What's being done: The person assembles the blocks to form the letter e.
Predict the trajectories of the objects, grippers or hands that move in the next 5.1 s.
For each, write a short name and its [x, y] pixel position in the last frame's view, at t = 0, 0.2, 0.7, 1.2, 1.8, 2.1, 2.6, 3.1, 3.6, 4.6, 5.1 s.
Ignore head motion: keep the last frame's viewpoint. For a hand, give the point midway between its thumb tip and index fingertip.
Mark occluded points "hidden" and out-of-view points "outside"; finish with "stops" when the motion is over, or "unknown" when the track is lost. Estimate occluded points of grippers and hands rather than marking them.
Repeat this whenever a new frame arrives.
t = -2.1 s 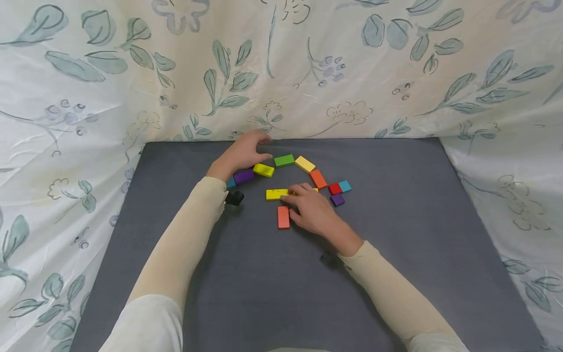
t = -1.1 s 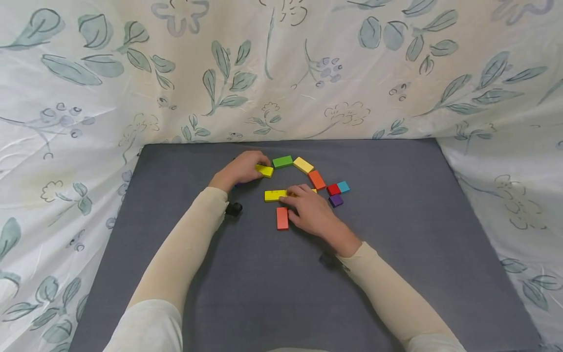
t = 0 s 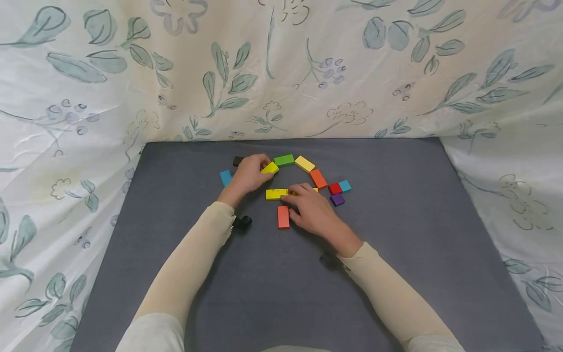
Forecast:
purple rectangular block: [230, 173] [230, 173] [230, 173] [230, 173] [230, 173] [230, 173] [230, 173] [230, 173] [238, 171] [243, 169] [249, 175]
left hand: [273, 169] [270, 168] [269, 166] [268, 165] [269, 165] [269, 165] [266, 158] [227, 143] [238, 168] [248, 169] [253, 176]

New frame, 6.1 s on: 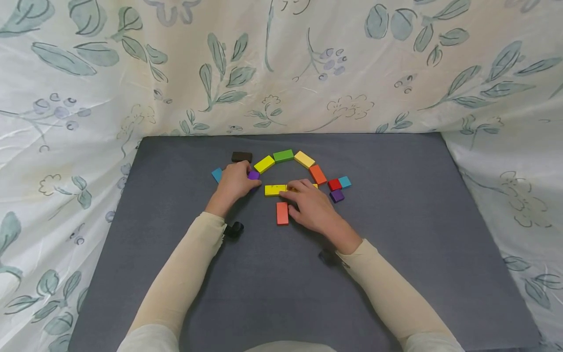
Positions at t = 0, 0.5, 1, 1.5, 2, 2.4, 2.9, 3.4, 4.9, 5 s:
small dark purple square block: [337, 196] [337, 196] [337, 196] [337, 196] [337, 196] [336, 195] [336, 194] [325, 184] [262, 182] [260, 183]
left hand: [257, 178] [258, 179] [254, 174] [253, 181] [252, 197] stops
right hand: [287, 201] [288, 202] [285, 200] [295, 190] [342, 188] [341, 197] [340, 198] [329, 187] [264, 185] [262, 185]

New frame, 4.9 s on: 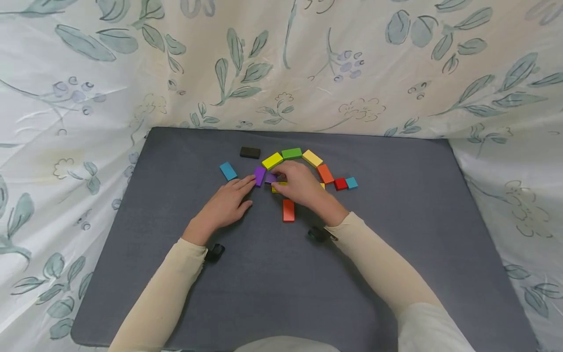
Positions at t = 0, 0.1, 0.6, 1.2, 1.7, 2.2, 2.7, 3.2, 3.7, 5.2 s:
blue rectangular block: [229, 171] [229, 171] [229, 171] [229, 171] [229, 171] [229, 171] [229, 171] [229, 171] [229, 172] [244, 184]
left hand: [256, 192] [256, 192] [256, 192] [256, 192] [256, 193] [256, 192] [256, 191] [240, 173] [230, 170] [245, 186]
right hand: [273, 180] [271, 181] [268, 184] [268, 187] [269, 187] [268, 187] [269, 184] [301, 186] [301, 198] [299, 198]

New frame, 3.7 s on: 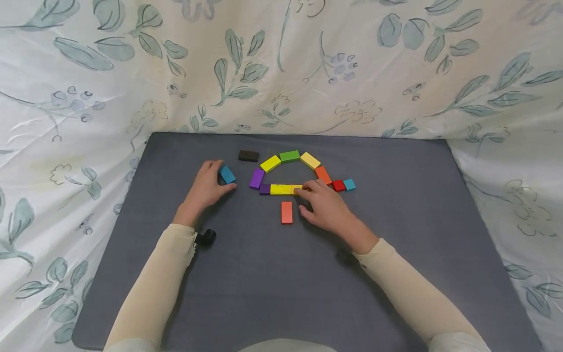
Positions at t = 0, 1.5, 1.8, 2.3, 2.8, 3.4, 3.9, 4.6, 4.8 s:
blue rectangular block: [227, 175] [242, 187] [248, 195] [252, 198] stops
left hand: [229, 173] [244, 189] [250, 195] [255, 199] [257, 200] [257, 200] [254, 191] [247, 155] [248, 156]

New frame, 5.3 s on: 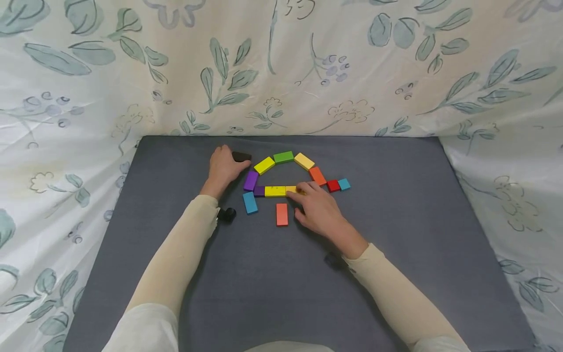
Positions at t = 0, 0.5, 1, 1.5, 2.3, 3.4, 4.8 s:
black rectangular block: [241, 156] [234, 161] [231, 173] [233, 185] [243, 204] [260, 223] [261, 223]
left hand: [240, 157] [234, 161] [232, 174] [234, 188] [245, 207] [260, 225] [261, 226]

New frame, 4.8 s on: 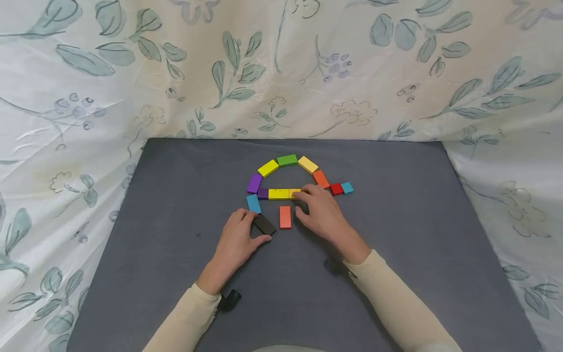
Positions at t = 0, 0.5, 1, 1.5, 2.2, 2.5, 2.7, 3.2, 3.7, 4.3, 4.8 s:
salmon red rectangular block: [285, 217] [281, 211] [285, 210] [288, 213] [284, 227] [283, 230] stops
right hand: [297, 204] [283, 215] [288, 214] [292, 217] [288, 230] [287, 234] [286, 236] [286, 235] [286, 233] [343, 181] [337, 184]

